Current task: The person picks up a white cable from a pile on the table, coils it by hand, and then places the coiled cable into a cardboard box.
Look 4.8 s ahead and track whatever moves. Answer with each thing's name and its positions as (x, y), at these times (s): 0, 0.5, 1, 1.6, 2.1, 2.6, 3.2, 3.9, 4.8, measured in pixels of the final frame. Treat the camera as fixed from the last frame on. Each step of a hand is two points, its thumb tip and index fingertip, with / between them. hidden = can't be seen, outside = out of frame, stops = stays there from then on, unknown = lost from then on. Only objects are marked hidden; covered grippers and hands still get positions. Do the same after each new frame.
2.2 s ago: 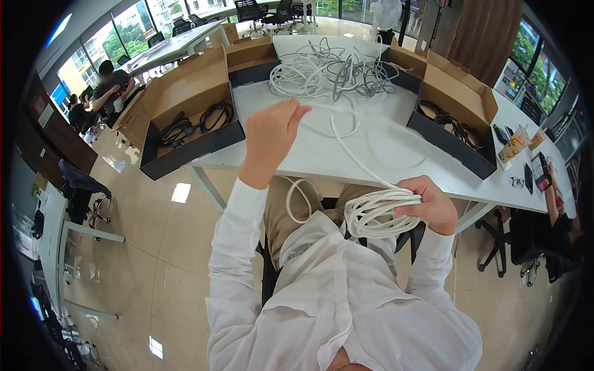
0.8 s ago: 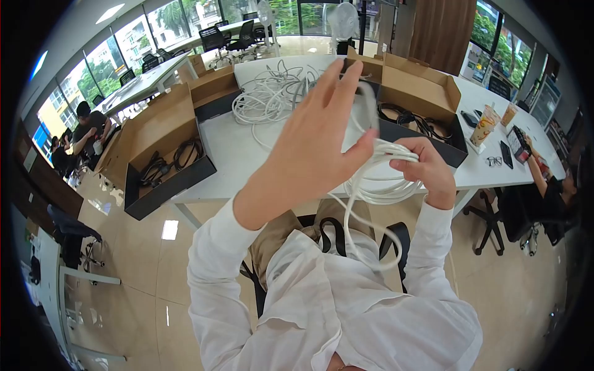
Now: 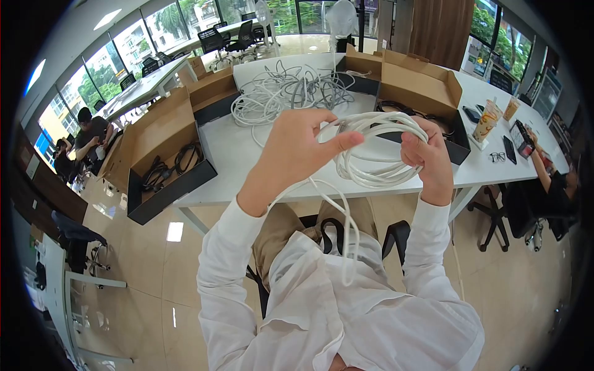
thick white cable: (379, 150) (350, 140) (279, 110) (253, 123) (315, 180) (324, 182) (318, 182) (258, 133) (308, 195)
left hand: (348, 141)/(327, 123) (329, 131)/(331, 133) (254, 101)/(250, 124) (213, 124)/(214, 148) (294, 166)/(284, 169) (312, 172)/(310, 165) (310, 164)/(305, 168) (217, 137)/(227, 153) (303, 180)/(304, 176)
right hand: (405, 134)/(397, 128) (377, 117)/(368, 115) (351, 168)/(367, 125) (415, 121)/(400, 106) (373, 121)/(349, 111) (320, 181)/(314, 162) (320, 166)/(313, 143) (299, 189)/(274, 187) (332, 203)/(326, 170)

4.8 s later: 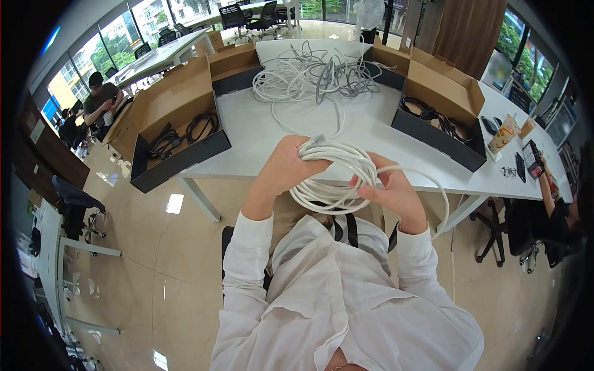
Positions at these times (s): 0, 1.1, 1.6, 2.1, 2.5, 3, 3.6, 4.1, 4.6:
thick white cable: (333, 177) (369, 213) (368, 240) (377, 187) (375, 176) (287, 94) (351, 165) (337, 153) (360, 175)
left hand: (330, 161)/(331, 157) (385, 191)/(369, 189) (361, 269)/(355, 272) (354, 165)/(358, 163) (350, 160)/(349, 171) (258, 101)/(255, 128) (332, 154)/(325, 159) (319, 145)/(306, 157) (355, 179)/(351, 162)
right hand: (359, 189)/(354, 155) (347, 269)/(334, 270) (347, 240)/(323, 250) (399, 177)/(395, 183) (399, 159)/(391, 158) (354, 165)/(324, 155) (403, 156)/(376, 142) (378, 163)/(381, 137) (374, 165)/(374, 155)

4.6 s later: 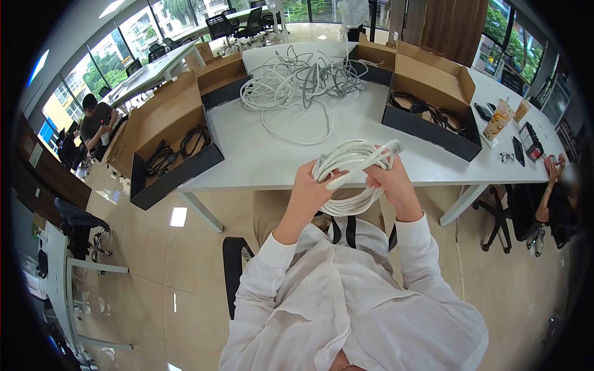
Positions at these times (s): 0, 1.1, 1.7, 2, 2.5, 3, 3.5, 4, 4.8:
thick white cable: (349, 177) (371, 178) (362, 176) (354, 176) (358, 175) (364, 169) (392, 162) (373, 165) (359, 163)
left hand: (344, 181)/(339, 165) (295, 167)/(305, 170) (315, 153)/(324, 165) (319, 161)/(333, 154) (348, 186)/(347, 161) (356, 193)/(338, 154) (337, 209)/(345, 210) (344, 188)/(355, 170) (351, 190)/(363, 179)
right hand: (363, 166)/(362, 155) (385, 159)/(383, 154) (381, 158)/(375, 151) (372, 158)/(369, 155) (375, 157)/(371, 148) (387, 154)/(384, 139) (413, 149)/(411, 139) (398, 159)/(397, 150) (385, 152)/(384, 149)

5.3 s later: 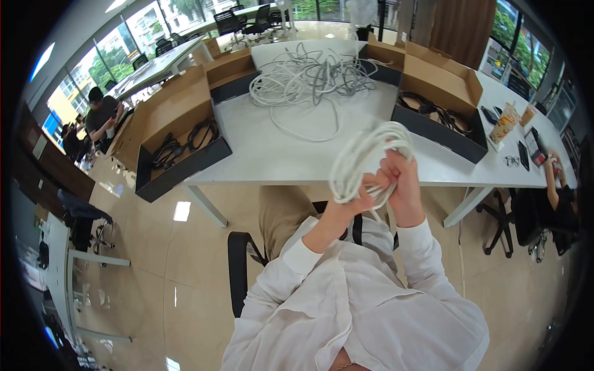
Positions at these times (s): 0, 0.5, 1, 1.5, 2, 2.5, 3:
thick white cable: (369, 165) (386, 187) (377, 167) (382, 140) (379, 106) (348, 63) (379, 36)
left hand: (370, 198)/(366, 198) (382, 209)/(372, 188) (388, 214)/(387, 208) (388, 177)/(379, 165) (371, 142)/(374, 127) (335, 63)/(337, 61) (373, 35)/(372, 32)
right hand: (389, 150)/(387, 143) (416, 165)/(421, 155) (386, 152)/(384, 147) (403, 123)/(405, 113) (397, 108)/(398, 106) (375, 88)/(371, 87) (369, 120)/(366, 114)

